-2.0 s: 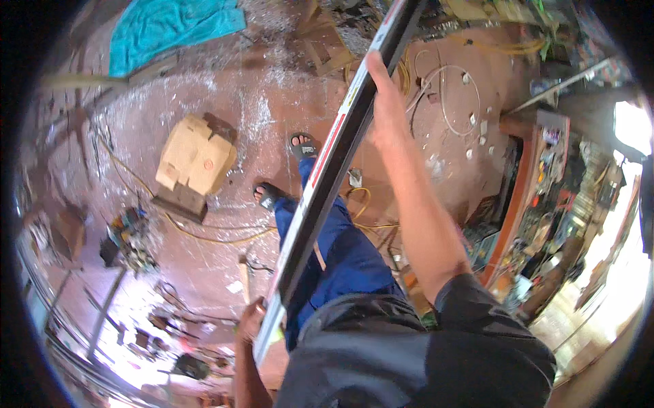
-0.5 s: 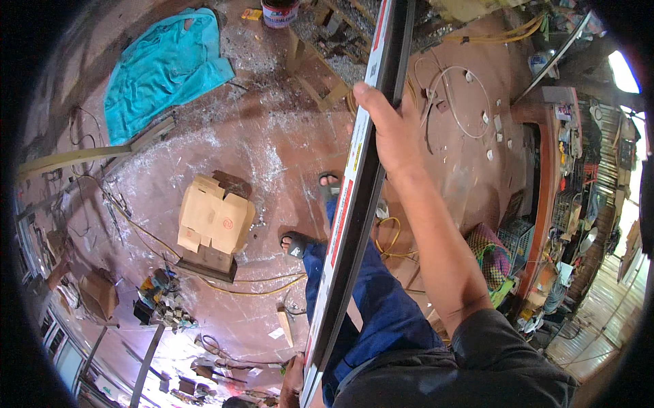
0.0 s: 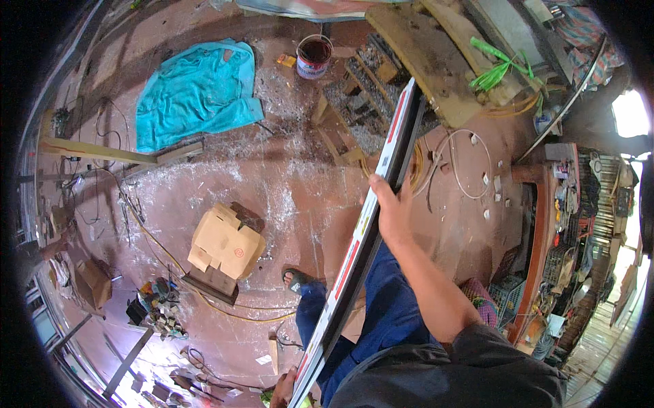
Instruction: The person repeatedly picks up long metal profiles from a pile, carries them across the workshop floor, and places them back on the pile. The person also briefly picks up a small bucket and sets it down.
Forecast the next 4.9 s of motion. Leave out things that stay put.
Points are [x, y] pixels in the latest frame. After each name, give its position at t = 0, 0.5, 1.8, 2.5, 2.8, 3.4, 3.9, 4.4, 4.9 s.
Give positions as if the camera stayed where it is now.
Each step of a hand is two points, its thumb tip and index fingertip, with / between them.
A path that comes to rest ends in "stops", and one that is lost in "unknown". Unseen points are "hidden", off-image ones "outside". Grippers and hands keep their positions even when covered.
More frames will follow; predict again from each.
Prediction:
long dark metal profile with white and red film: [360, 240] [353, 234] [337, 265] [303, 330] [280, 357] outside outside outside outside
left hand: [293, 368]/[301, 376] [290, 363]/[302, 372] [291, 357]/[305, 357] [307, 371]/[293, 358] [293, 393]/[278, 379] outside outside outside outside
right hand: [372, 178]/[380, 172] [369, 179]/[379, 174] [372, 166]/[384, 166] [360, 150]/[379, 150] [324, 202]/[330, 192] [169, 406]/[171, 404] unknown

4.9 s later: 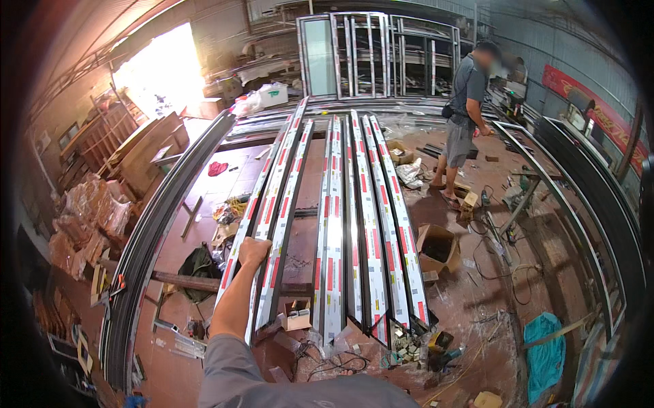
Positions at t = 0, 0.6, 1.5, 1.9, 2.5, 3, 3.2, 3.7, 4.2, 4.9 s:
long dark metal profile with white and red film: [323, 219] [323, 219] [306, 217] [309, 233] [299, 305] [303, 312] [324, 332] [457, 372] outside outside
left hand: [265, 246]/[255, 249] [272, 241]/[264, 232] [308, 261]/[296, 259] [308, 286]/[293, 286] outside outside outside outside/[295, 404] outside outside/[440, 407]
right hand: [469, 390]/[465, 395] outside outside [465, 388]/[460, 393] [366, 390]/[360, 383] [290, 374]/[291, 376] [305, 386]/[293, 382] [455, 381]/[452, 376] outside unknown

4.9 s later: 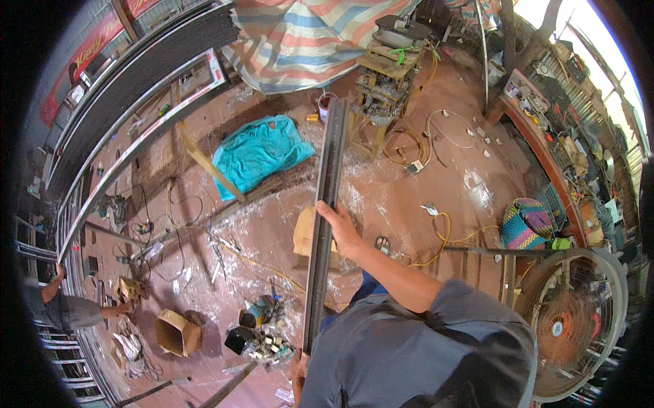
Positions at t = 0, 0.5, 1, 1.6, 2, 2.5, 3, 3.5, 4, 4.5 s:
long dark metal profile with white and red film: [322, 235] [372, 189] [384, 215] [393, 219] [399, 210] [400, 210] [406, 196] [410, 172] [408, 168] [406, 162]
left hand: [306, 353]/[306, 349] [350, 303]/[349, 309] [383, 292]/[379, 309] [420, 211]/[414, 238] [429, 197]/[424, 222] [434, 214]/[427, 240] [432, 276]/[422, 297] [425, 244]/[417, 261] [424, 238]/[417, 254] [423, 220]/[417, 238]
right hand: [320, 203]/[317, 208] [369, 140]/[376, 139] [372, 184]/[376, 185] [371, 218]/[373, 221] [376, 212]/[379, 220] [377, 205]/[380, 210] [392, 165]/[392, 162] [393, 127]/[396, 127] [391, 127]/[394, 128] [389, 116]/[392, 120]

